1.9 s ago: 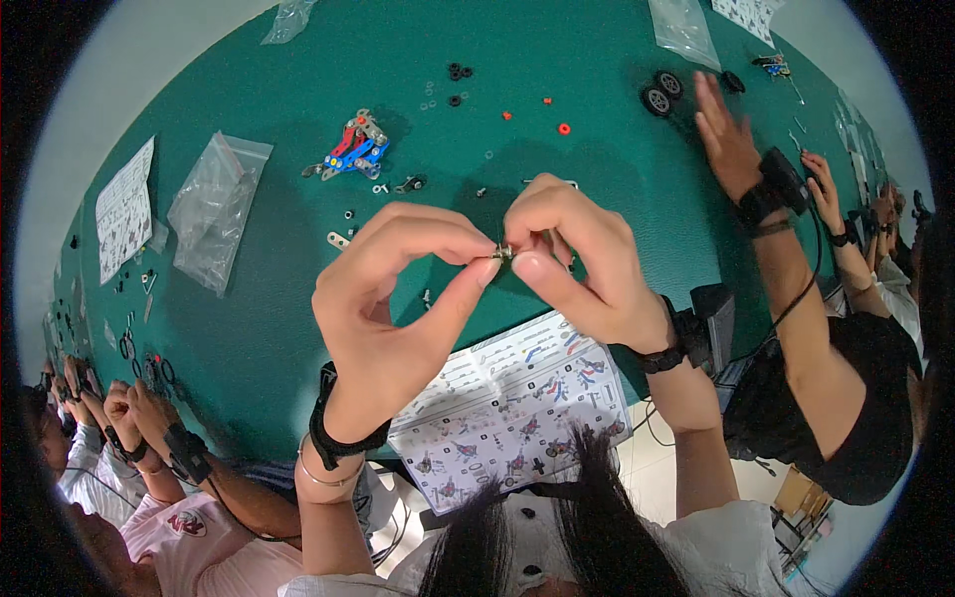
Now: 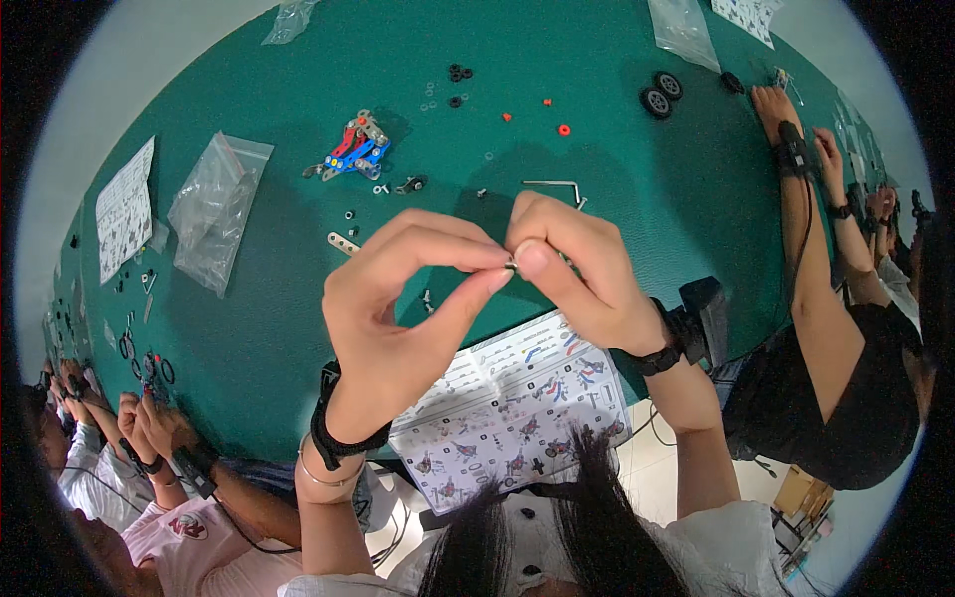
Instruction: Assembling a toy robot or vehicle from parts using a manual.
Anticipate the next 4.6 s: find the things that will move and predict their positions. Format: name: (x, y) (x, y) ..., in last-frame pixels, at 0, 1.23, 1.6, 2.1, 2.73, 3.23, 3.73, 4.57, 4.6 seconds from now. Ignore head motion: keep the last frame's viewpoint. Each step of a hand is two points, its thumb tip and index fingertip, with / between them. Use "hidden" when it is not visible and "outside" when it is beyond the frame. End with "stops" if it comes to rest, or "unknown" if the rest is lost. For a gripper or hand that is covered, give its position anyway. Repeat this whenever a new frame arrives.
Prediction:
perforated metal strip with screw and nut: (510, 266) (515, 268) (504, 259) (485, 236) (494, 240) (500, 255) (484, 222) (512, 262) (508, 258)

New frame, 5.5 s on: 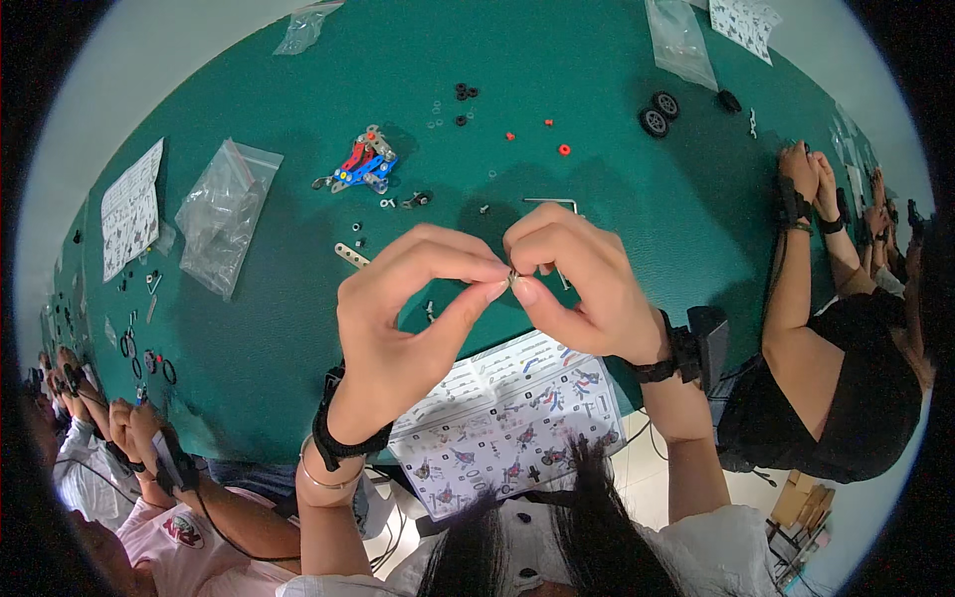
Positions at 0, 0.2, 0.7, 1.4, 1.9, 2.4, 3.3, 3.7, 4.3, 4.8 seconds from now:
perforated metal strip with screw and nut: (512, 278) (512, 289) (526, 323) (465, 252) (482, 285) (488, 291) (493, 283) (498, 272) (510, 292) (499, 271)
silver L-shaped hex key: (555, 200) (555, 200) (555, 200) (545, 209) (577, 178) (538, 289) (539, 279) (538, 271) (570, 278) (564, 262)
left hand: (492, 287)/(494, 272) (496, 287)/(497, 269) (500, 297)/(503, 284) (453, 273)/(441, 250) (463, 296)/(449, 270) (469, 313)/(459, 283) (479, 305)/(470, 276) (478, 288)/(473, 271) (488, 297)/(490, 284) (480, 287)/(480, 270)
right hand: (514, 285)/(522, 268) (514, 283)/(527, 273) (510, 278)/(526, 284) (558, 210)/(567, 205) (570, 214)/(582, 194) (522, 310)/(539, 282) (525, 296)/(524, 273) (530, 281)/(529, 262) (527, 280)/(547, 291) (530, 250)/(531, 280)

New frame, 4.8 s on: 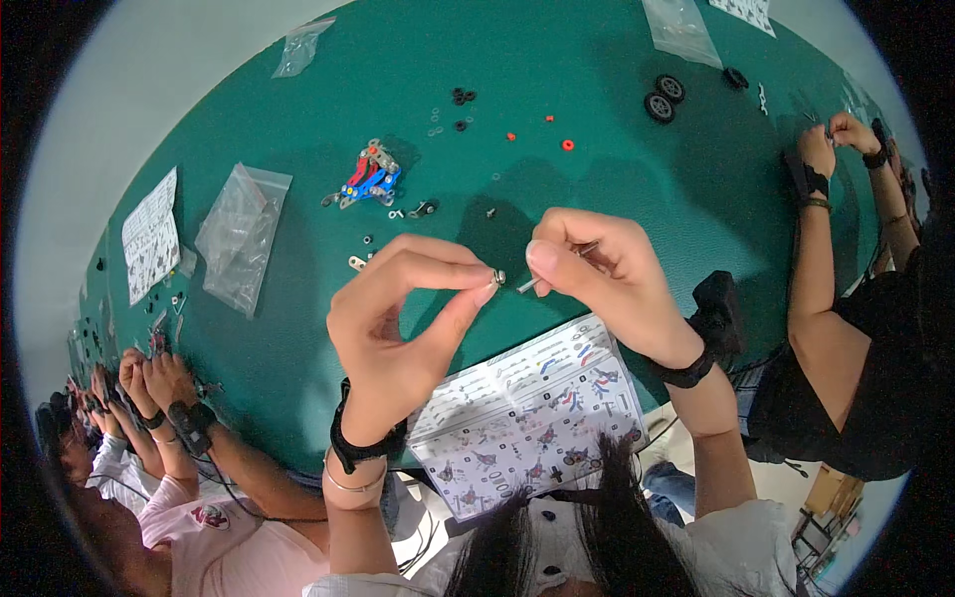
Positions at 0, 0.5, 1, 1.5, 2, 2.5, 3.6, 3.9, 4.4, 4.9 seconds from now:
perforated metal strip with screw and nut: (500, 278) (496, 297) (496, 294) (496, 287) (495, 282) (502, 273) (492, 280) (496, 283) (494, 269) (496, 272)
silver L-shaped hex key: (557, 267) (539, 271) (543, 277) (536, 284) (544, 273) (538, 265) (538, 278) (533, 281) (526, 268) (551, 250)
left hand: (483, 294)/(479, 279) (480, 307)/(470, 287) (485, 311)/(474, 286) (484, 306)/(474, 285) (478, 293)/(477, 285) (479, 287)/(482, 276) (483, 295)/(457, 256) (484, 297)/(465, 265) (477, 284)/(476, 269) (475, 282)/(478, 268)
right hand: (528, 255)/(534, 284) (516, 283)/(530, 263) (513, 290)/(533, 266) (515, 297)/(535, 277) (516, 275)/(535, 273) (512, 263)/(526, 274) (520, 288)/(525, 272) (521, 290)/(515, 272) (522, 273)/(527, 265) (519, 257)/(539, 260)

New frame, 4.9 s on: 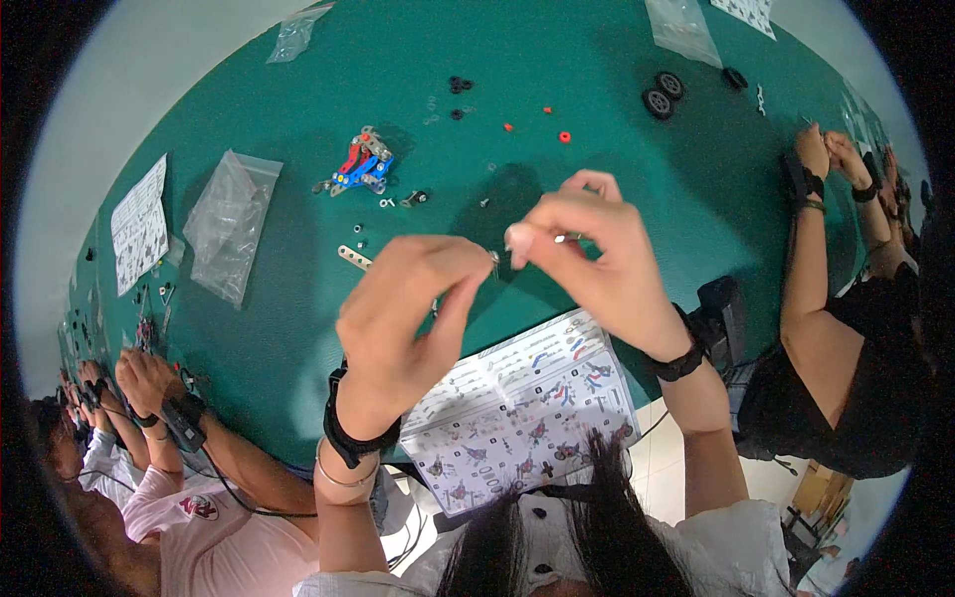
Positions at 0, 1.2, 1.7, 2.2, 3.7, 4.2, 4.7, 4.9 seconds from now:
left hand: (471, 271)/(476, 257) (472, 254)/(466, 239) (474, 259)/(468, 252) (474, 261)/(473, 246) (479, 271)/(477, 256) stops
right hand: (518, 247)/(538, 250) (498, 257)/(505, 230) (513, 253)/(518, 238) (507, 259)/(517, 239) (507, 263)/(514, 244) stops

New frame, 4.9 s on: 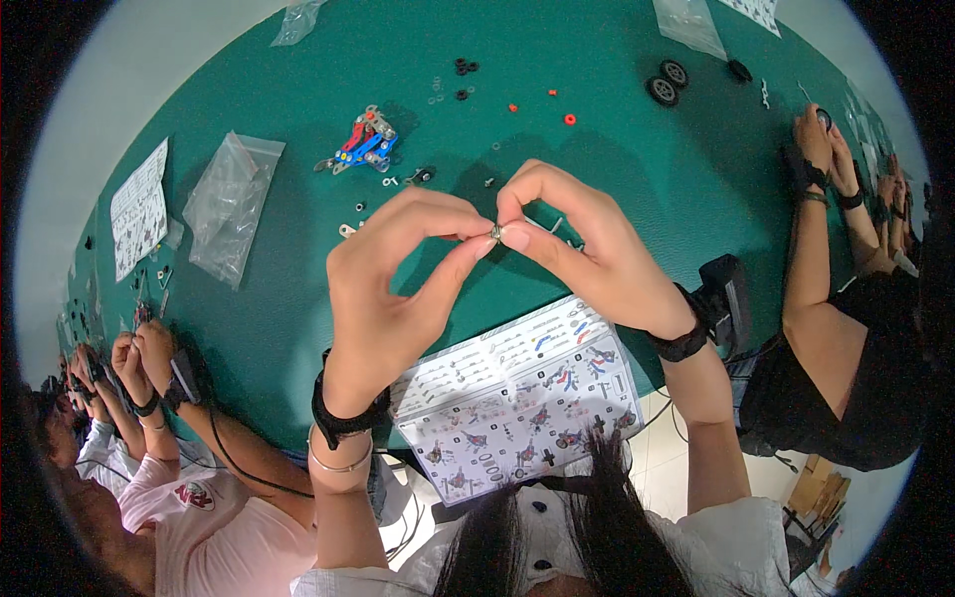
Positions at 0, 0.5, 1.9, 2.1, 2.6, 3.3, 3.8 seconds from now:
perforated metal strip with screw and nut: (497, 233) (492, 233) (502, 241) (505, 242) (506, 241) (482, 211) (484, 228)
left hand: (480, 244)/(475, 228) (474, 245)/(470, 231) (483, 259)/(491, 249) (481, 260)/(496, 259) (466, 226)/(468, 209) (459, 216)/(465, 202) (468, 212)/(474, 195)
right hand: (505, 240)/(515, 221) (507, 239)/(519, 214) (511, 238)/(514, 237) (516, 238)/(511, 247) (492, 233)/(498, 203) (497, 217)/(501, 197) (502, 207)/(506, 189)

